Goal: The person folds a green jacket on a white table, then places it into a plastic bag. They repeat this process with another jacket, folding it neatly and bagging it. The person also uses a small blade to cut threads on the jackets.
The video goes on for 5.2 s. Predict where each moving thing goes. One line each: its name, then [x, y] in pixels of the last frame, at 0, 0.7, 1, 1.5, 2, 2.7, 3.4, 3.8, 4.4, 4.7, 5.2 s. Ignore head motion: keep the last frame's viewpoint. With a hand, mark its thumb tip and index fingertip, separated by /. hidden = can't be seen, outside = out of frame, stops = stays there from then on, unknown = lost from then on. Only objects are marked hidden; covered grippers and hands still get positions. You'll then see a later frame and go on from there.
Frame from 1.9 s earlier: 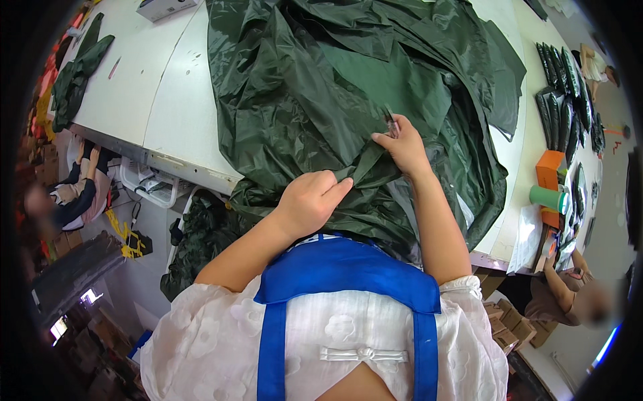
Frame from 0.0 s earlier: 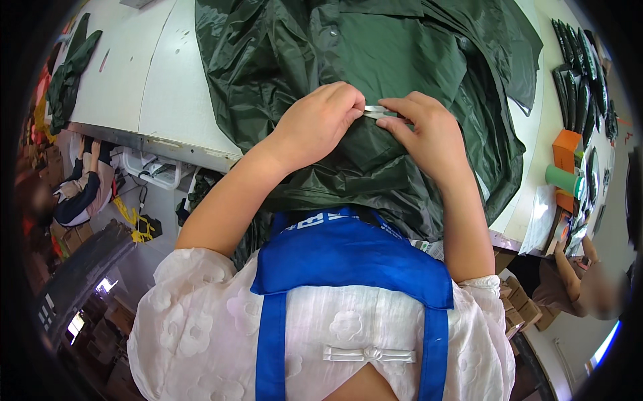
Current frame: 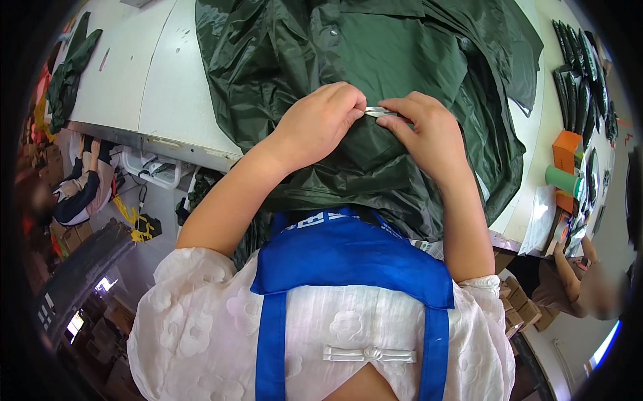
dark green jacket: [357, 95] [348, 111] [337, 118] [350, 92] [360, 62] [373, 44] [305, 86] [306, 82] [297, 79] [297, 81] [302, 78]
small thread snips: [380, 112] [444, 142] [461, 150] [392, 197] [421, 183] [414, 183] [378, 40] [416, 9] [364, 112] [437, 36] [470, 55]
left hand: [357, 112]/[356, 107] [312, 197]/[309, 183] [320, 220]/[326, 215] [321, 92]/[320, 70] [219, 16]/outside [365, 32]/[385, 36] [278, 110]/[291, 90] [306, 94]/[327, 81] [322, 94]/[325, 75] [322, 111]/[317, 83] [281, 120]/[298, 101]
right hand: [387, 122]/[391, 105] [418, 163]/[428, 151] [441, 162]/[447, 150] [389, 207]/[385, 195] [419, 192]/[423, 173] [425, 183]/[426, 177] [388, 43]/[378, 35] [403, 11]/outside [363, 125]/[371, 106] [413, 49]/[418, 29] [434, 65]/[441, 52]

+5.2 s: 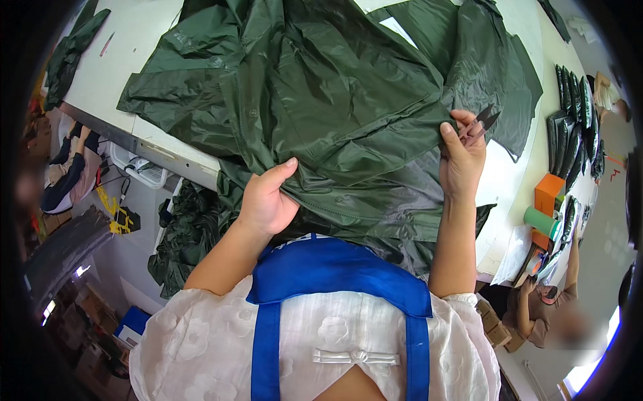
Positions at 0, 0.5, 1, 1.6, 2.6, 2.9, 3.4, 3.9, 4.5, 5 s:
dark green jacket: [316, 120] [311, 129] [304, 125] [303, 128] [305, 130] [304, 131] [320, 124] [327, 108] [343, 97] [336, 110]
small thread snips: [479, 121] [444, 133] [382, 134] [354, 145] [406, 144] [375, 156] [475, 90] hidden hidden hidden
left hand: [291, 162]/[308, 142] [307, 171]/[308, 133] [334, 181]/[323, 140] [338, 186]/[330, 141] [339, 183]/[328, 138] [337, 183]/[329, 141] [296, 169]/[273, 141] [271, 146]/[241, 99] [373, 22]/[366, 21] [394, 139]/[407, 98]
right hand: [444, 126]/[452, 112] [433, 129]/[440, 117] [366, 151]/[366, 122] [363, 159]/[357, 126] [375, 143]/[380, 138] [373, 170]/[384, 148] [455, 83]/[453, 77] [447, 44]/[447, 39] [438, 202]/[433, 182] [542, 167]/[503, 136]

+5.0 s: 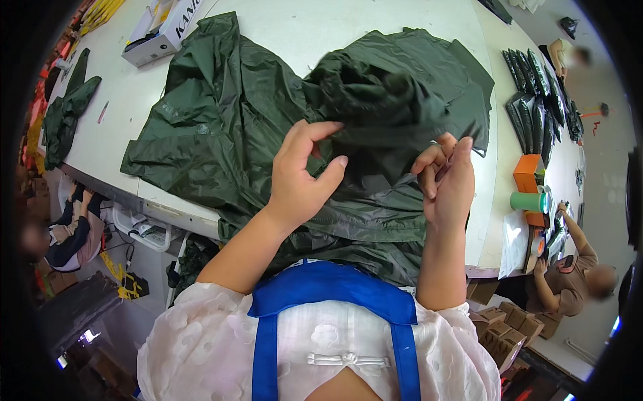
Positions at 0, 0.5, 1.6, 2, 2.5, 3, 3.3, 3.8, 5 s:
dark green jacket: [291, 150] [263, 169] [265, 192] [267, 193] [269, 195] [268, 198] [267, 198] [267, 197] [271, 187]
small thread snips: hidden [421, 220] [390, 273] [407, 269] [390, 257] [372, 262] [371, 258] [381, 261] [408, 232]
left hand: [339, 161]/[338, 129] [313, 184]/[306, 156] [336, 264]/[342, 208] [337, 274]/[343, 207] [326, 269]/[332, 230] [334, 270]/[342, 228] [333, 271]/[342, 233] [333, 267]/[342, 226] [334, 254]/[331, 213]
right hand: [467, 139]/[426, 131] [390, 226]/[392, 213] [346, 276]/[361, 257] [366, 274]/[385, 247] [358, 268]/[381, 237] [372, 272]/[381, 250] [371, 270]/[379, 249] [373, 275]/[381, 254] [375, 248]/[376, 241]

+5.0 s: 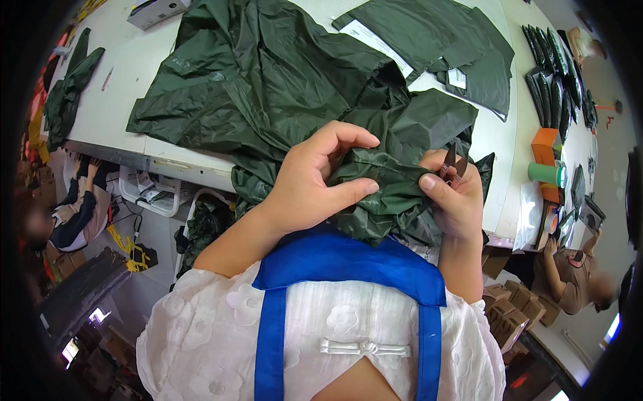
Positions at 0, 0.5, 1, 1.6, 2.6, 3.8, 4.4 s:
dark green jacket: [301, 110] [303, 109] [302, 111] [305, 102] [337, 102] [296, 100] [243, 67]
small thread snips: [452, 165] [429, 190] [414, 172] [402, 161] [454, 99] hidden [273, 56]
left hand: [373, 187]/[371, 138] [374, 186]/[381, 160] [370, 170]/[377, 168] [371, 193]/[384, 166] outside [270, 79]/[264, 73] [277, 88]/[272, 87]
right hand: [417, 182]/[417, 175] [400, 176]/[401, 169] [406, 188]/[418, 156] [393, 202]/[395, 156] [452, 111]/[447, 109] [354, 81]/[347, 68] [274, 71]/[255, 61]

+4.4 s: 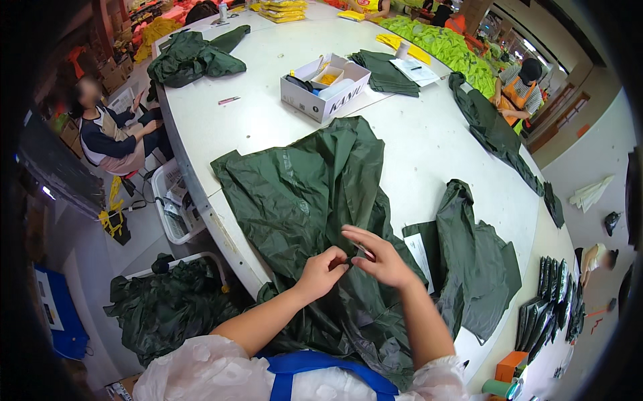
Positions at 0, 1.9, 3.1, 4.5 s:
dark green jacket: [337, 236] [338, 259] [329, 249] [334, 283]
small thread snips: [362, 249] [363, 238] [341, 264] [364, 290]
left hand: [345, 265]/[342, 261] [312, 274]/[303, 263] [311, 260]/[307, 252] [336, 285]/[326, 282]
right hand: [355, 259]/[349, 242] [365, 247]/[365, 245] [340, 267]/[341, 268] [357, 293]/[363, 283]

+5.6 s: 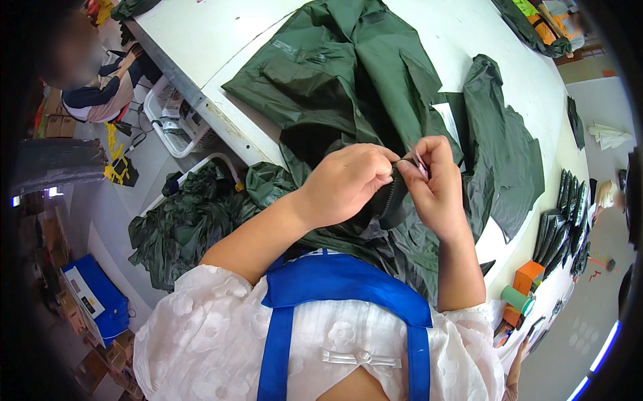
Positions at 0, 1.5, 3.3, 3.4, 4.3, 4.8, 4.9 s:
dark green jacket: [367, 140] [417, 192] [381, 125] [375, 118] [418, 182] [382, 177] [379, 163]
small thread snips: [420, 164] [501, 259] stops
left hand: [385, 177]/[384, 178] [303, 47]/[309, 50] [385, 95]/[375, 91] [385, 100]/[374, 94] outside [400, 174]/[412, 164] [403, 219]/[408, 212]
right hand: [402, 165]/[417, 154] [465, 279]/[469, 266] [373, 127]/[363, 134] [371, 124]/[362, 135] [443, 287]/[438, 295] [435, 262]/[442, 259] [434, 258]/[437, 258]

